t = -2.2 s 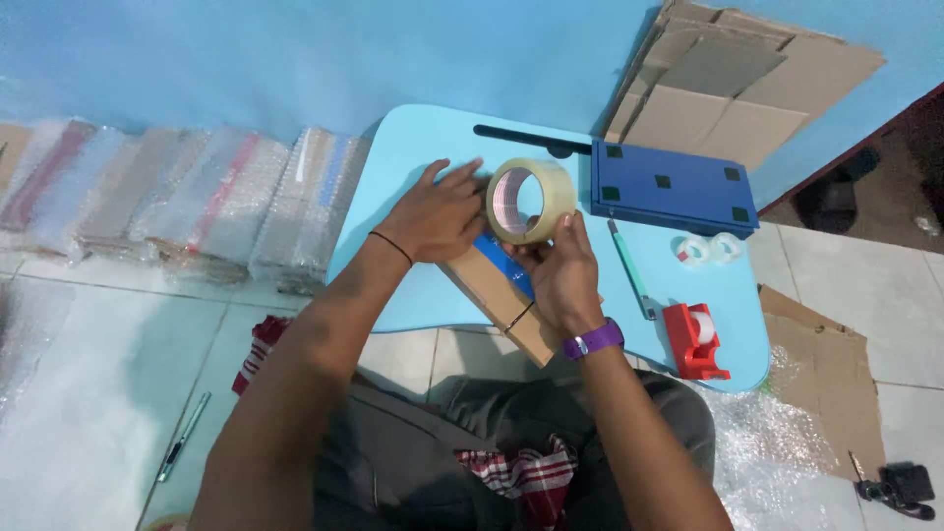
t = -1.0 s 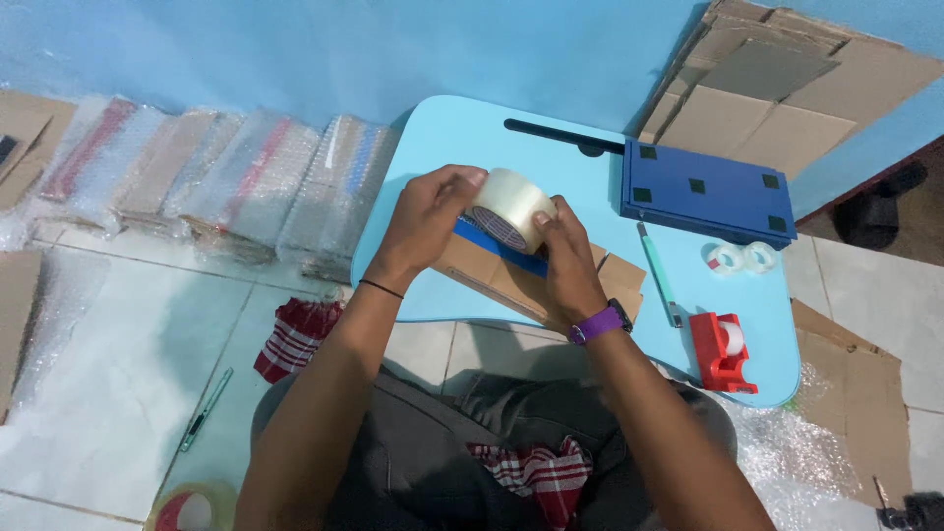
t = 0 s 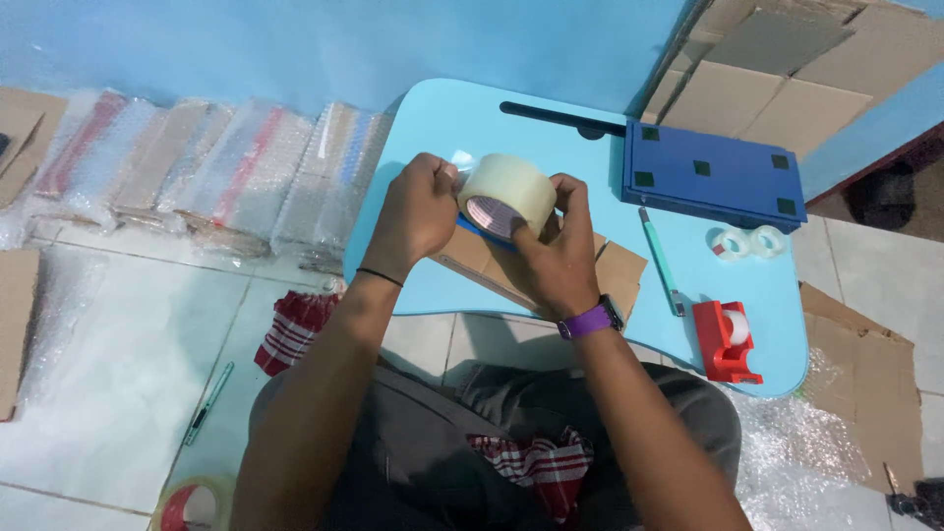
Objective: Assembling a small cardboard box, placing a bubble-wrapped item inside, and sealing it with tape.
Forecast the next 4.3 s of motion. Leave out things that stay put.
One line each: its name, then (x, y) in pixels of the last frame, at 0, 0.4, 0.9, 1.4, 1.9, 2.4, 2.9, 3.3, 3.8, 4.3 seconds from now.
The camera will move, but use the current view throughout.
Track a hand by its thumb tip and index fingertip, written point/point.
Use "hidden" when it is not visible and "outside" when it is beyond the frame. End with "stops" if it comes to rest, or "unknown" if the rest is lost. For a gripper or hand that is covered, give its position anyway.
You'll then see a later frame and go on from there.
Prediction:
large clear packing tape roll: (506, 198) (505, 195) (528, 211) (530, 215) (528, 213) (530, 212) (527, 208) (528, 200) stops
left hand: (445, 168)/(451, 189) (441, 147)/(447, 171) (436, 171)/(429, 172) (416, 186)/(413, 186) (426, 190)/(418, 191) (442, 186)/(444, 149) (529, 262)/(484, 181) (541, 274)/(478, 198) (533, 271)/(480, 174) (538, 271)/(486, 172)
right hand: (516, 224)/(543, 188) (497, 225)/(535, 178) (542, 233)/(555, 170) (545, 219)/(554, 176) (543, 216)/(551, 174) (545, 223)/(549, 180) (540, 233)/(563, 173) (542, 216)/(562, 172) (540, 223)/(568, 187) (551, 216)/(577, 190)

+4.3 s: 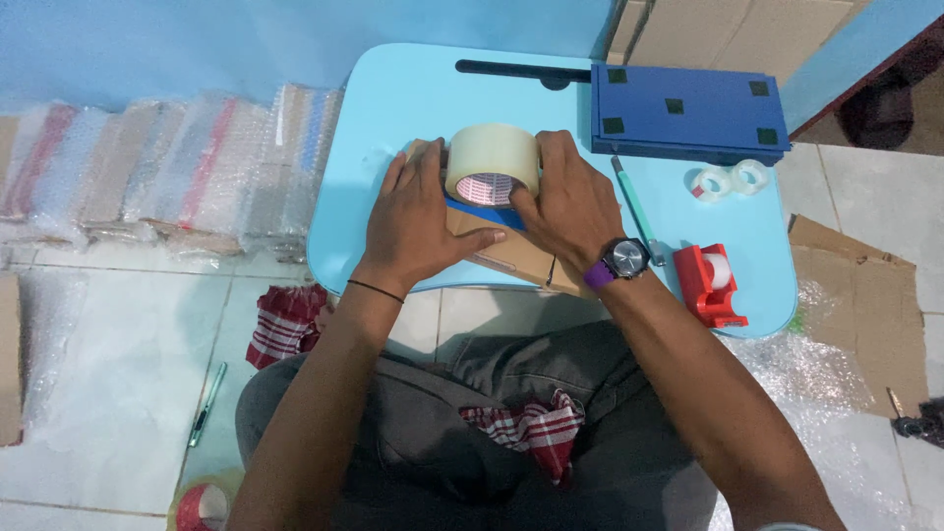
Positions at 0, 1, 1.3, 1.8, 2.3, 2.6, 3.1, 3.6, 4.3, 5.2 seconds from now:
large clear packing tape roll: (493, 164) (607, 198) (603, 209) (610, 165) (618, 226) (618, 225) (627, 217) (621, 216) (653, 263) (647, 267)
left hand: (507, 237)/(440, 138) (497, 231)/(461, 152) (497, 234)/(461, 157) (494, 233)/(457, 153) (493, 231)/(455, 147) (505, 245)/(494, 134) (588, 286)/(587, 168) (586, 289)/(586, 197) (585, 286)/(591, 200) (552, 261)/(539, 200)
right hand: (513, 178)/(538, 146) (627, 199)/(622, 160) (596, 219)/(602, 191) (613, 183)/(615, 80) (601, 256)/(616, 174) (623, 243)/(609, 176) (631, 239)/(606, 173) (628, 242)/(602, 173) (670, 274)/(604, 239) (664, 262)/(607, 241)

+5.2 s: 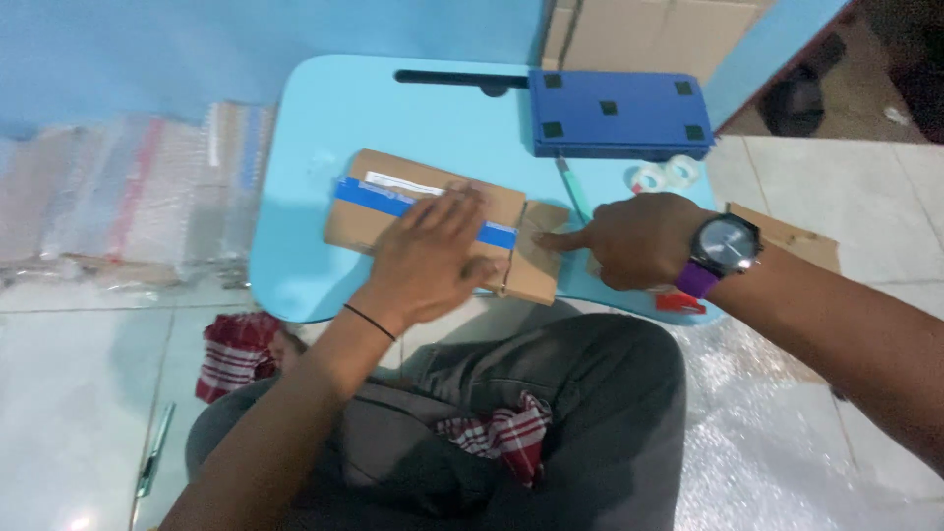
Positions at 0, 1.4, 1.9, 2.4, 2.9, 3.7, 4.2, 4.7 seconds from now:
large clear packing tape roll: (594, 263) (531, 281) (538, 361) (493, 338) (526, 346) (534, 375) (523, 401) (533, 377)
flat cardboard box with blue fragile tape: (445, 224) (360, 223) (379, 266) (384, 266) (420, 283) (435, 280) (460, 260) (495, 260)
left hand: (504, 264)/(487, 204) (449, 258)/(453, 212) (471, 282)/(469, 238) (471, 281)/(468, 239) (503, 307)/(500, 250) (471, 397)/(406, 347) (480, 366)/(470, 330) (497, 382)/(470, 295)
right hand: (609, 256)/(555, 241) (543, 310)/(496, 221) (548, 396)/(540, 316) (484, 369)/(495, 327) (499, 372)/(517, 319) (515, 398)/(518, 349) (527, 392)/(530, 391) (533, 365)/(545, 299)

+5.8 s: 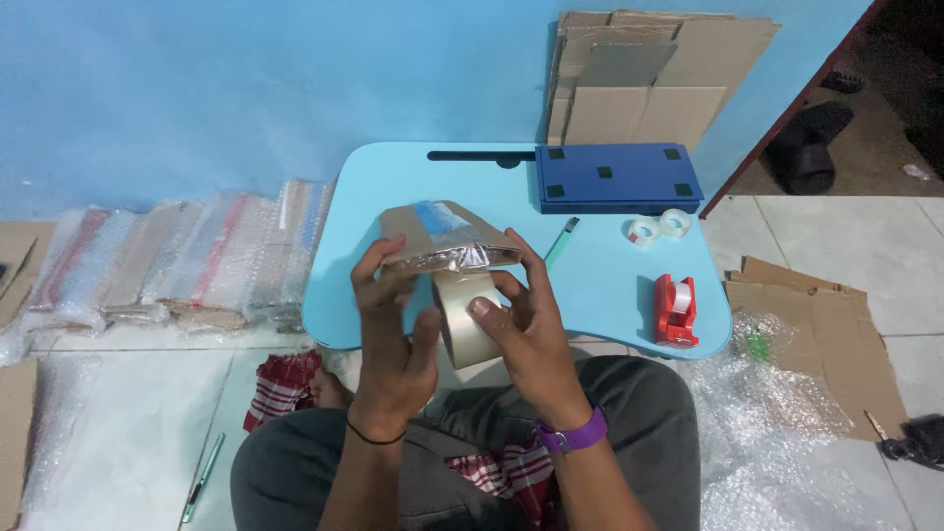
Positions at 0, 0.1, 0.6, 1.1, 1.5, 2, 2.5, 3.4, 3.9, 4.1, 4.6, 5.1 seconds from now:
large clear packing tape roll: (468, 317) (464, 317) (457, 315) (443, 312) (434, 317) (415, 323) (387, 311) (407, 315) (423, 318) (416, 322) (437, 319) (416, 319)
flat cardboard box with blue fragile tape: (445, 237) (444, 238) (448, 225) (438, 226) (435, 231) (428, 240) (436, 210) (438, 212) (451, 220) (449, 224) (463, 227) (441, 220)
mint green utility knife: (559, 243) (559, 243) (554, 252) (594, 233) (586, 267) (595, 254) (551, 231) (705, 306) (585, 291) (581, 281) (618, 311) (663, 304)
left hand: (434, 303)/(425, 269) (466, 328)/(429, 265) (481, 333)/(445, 250) (475, 337)/(432, 248) (472, 347)/(432, 252) (447, 340)/(413, 251) (435, 328)/(378, 203) (449, 312)/(335, 171) (470, 320)/(354, 184) (463, 326)/(351, 203) (469, 326)/(368, 185) (443, 325)/(353, 190)
right hand: (480, 302)/(505, 230) (477, 304)/(504, 232) (548, 245)/(574, 241) (596, 259)/(607, 263) (595, 303)/(575, 294) (557, 264)/(549, 245) (503, 225)/(519, 198) (726, 286)/(647, 229) (531, 269)/(517, 269) (527, 258)/(519, 262) (550, 307)/(554, 293) (622, 286)/(618, 284)

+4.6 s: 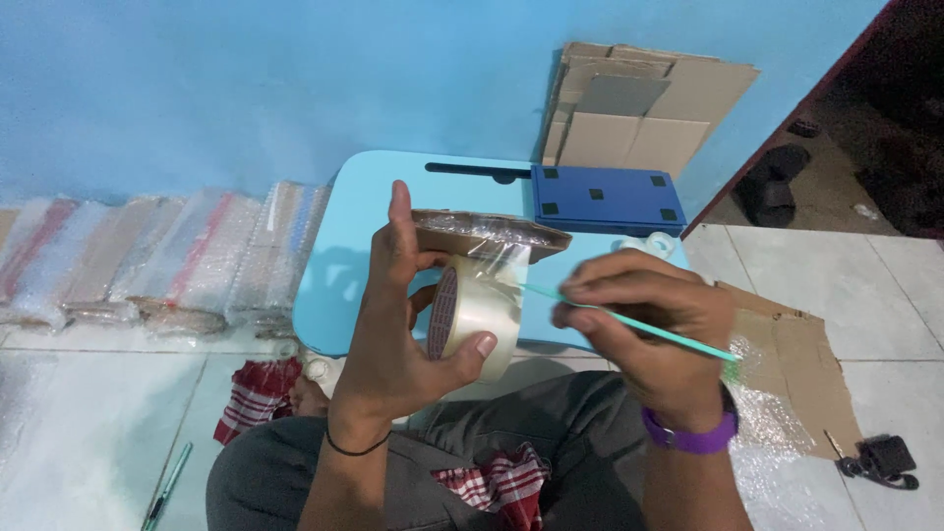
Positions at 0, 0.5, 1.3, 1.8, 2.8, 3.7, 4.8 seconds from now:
large clear packing tape roll: (474, 320) (461, 318) (551, 328) (587, 264) (585, 276) stops
flat cardboard box with blue fragile tape: (488, 235) (470, 226) (434, 208) (398, 229) (431, 239) (464, 279) (447, 285)
mint green utility knife: (631, 322) (672, 316) (653, 353) (550, 277) (556, 336) (614, 309) (647, 290)
left hand: (490, 331)/(395, 188) (469, 328)/(382, 192) (432, 340)/(349, 196) (380, 261)/(343, 233) (416, 290)/(418, 280) (447, 344)/(420, 308) (456, 385)/(447, 360)
right hand: (570, 314)/(572, 302) (636, 298)/(632, 295) (568, 332)/(597, 296) (559, 290)/(567, 278) (490, 328)/(497, 352) (583, 304)/(590, 281) (595, 310)/(540, 302)

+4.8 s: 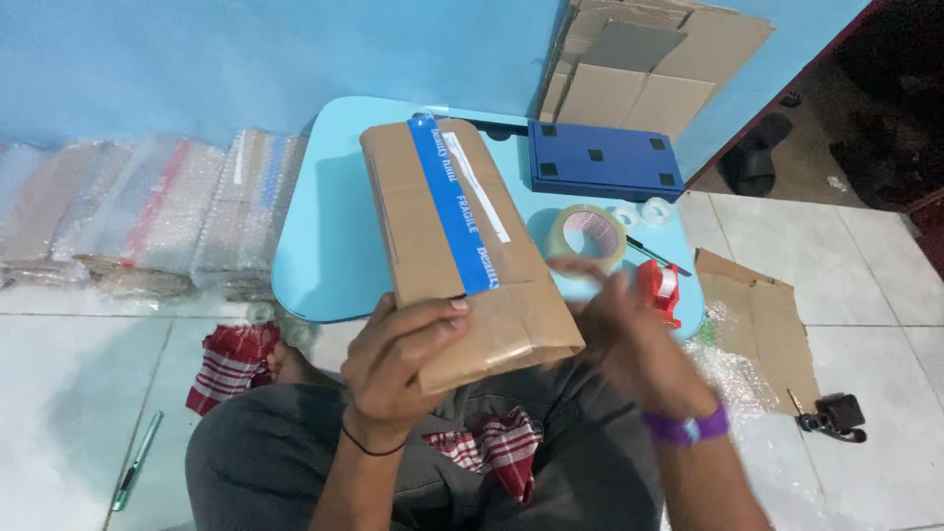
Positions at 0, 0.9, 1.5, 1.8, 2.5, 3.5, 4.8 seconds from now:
flat cardboard box with blue fragile tape: (462, 248) (506, 345) (504, 318) (520, 323) (539, 340) (560, 367) (586, 350)
left hand: (472, 356)/(462, 329) (353, 255)/(386, 233) (370, 243)/(391, 253) (377, 261)/(401, 268) (417, 291)/(418, 321) (461, 354)/(472, 352) (438, 340)/(436, 363)
right hand: (617, 277)/(549, 267) (598, 420)/(587, 366) (618, 348)/(603, 358) (645, 345)/(628, 339) (674, 348)/(654, 301) (684, 346)/(659, 300) (719, 339)/(694, 301)

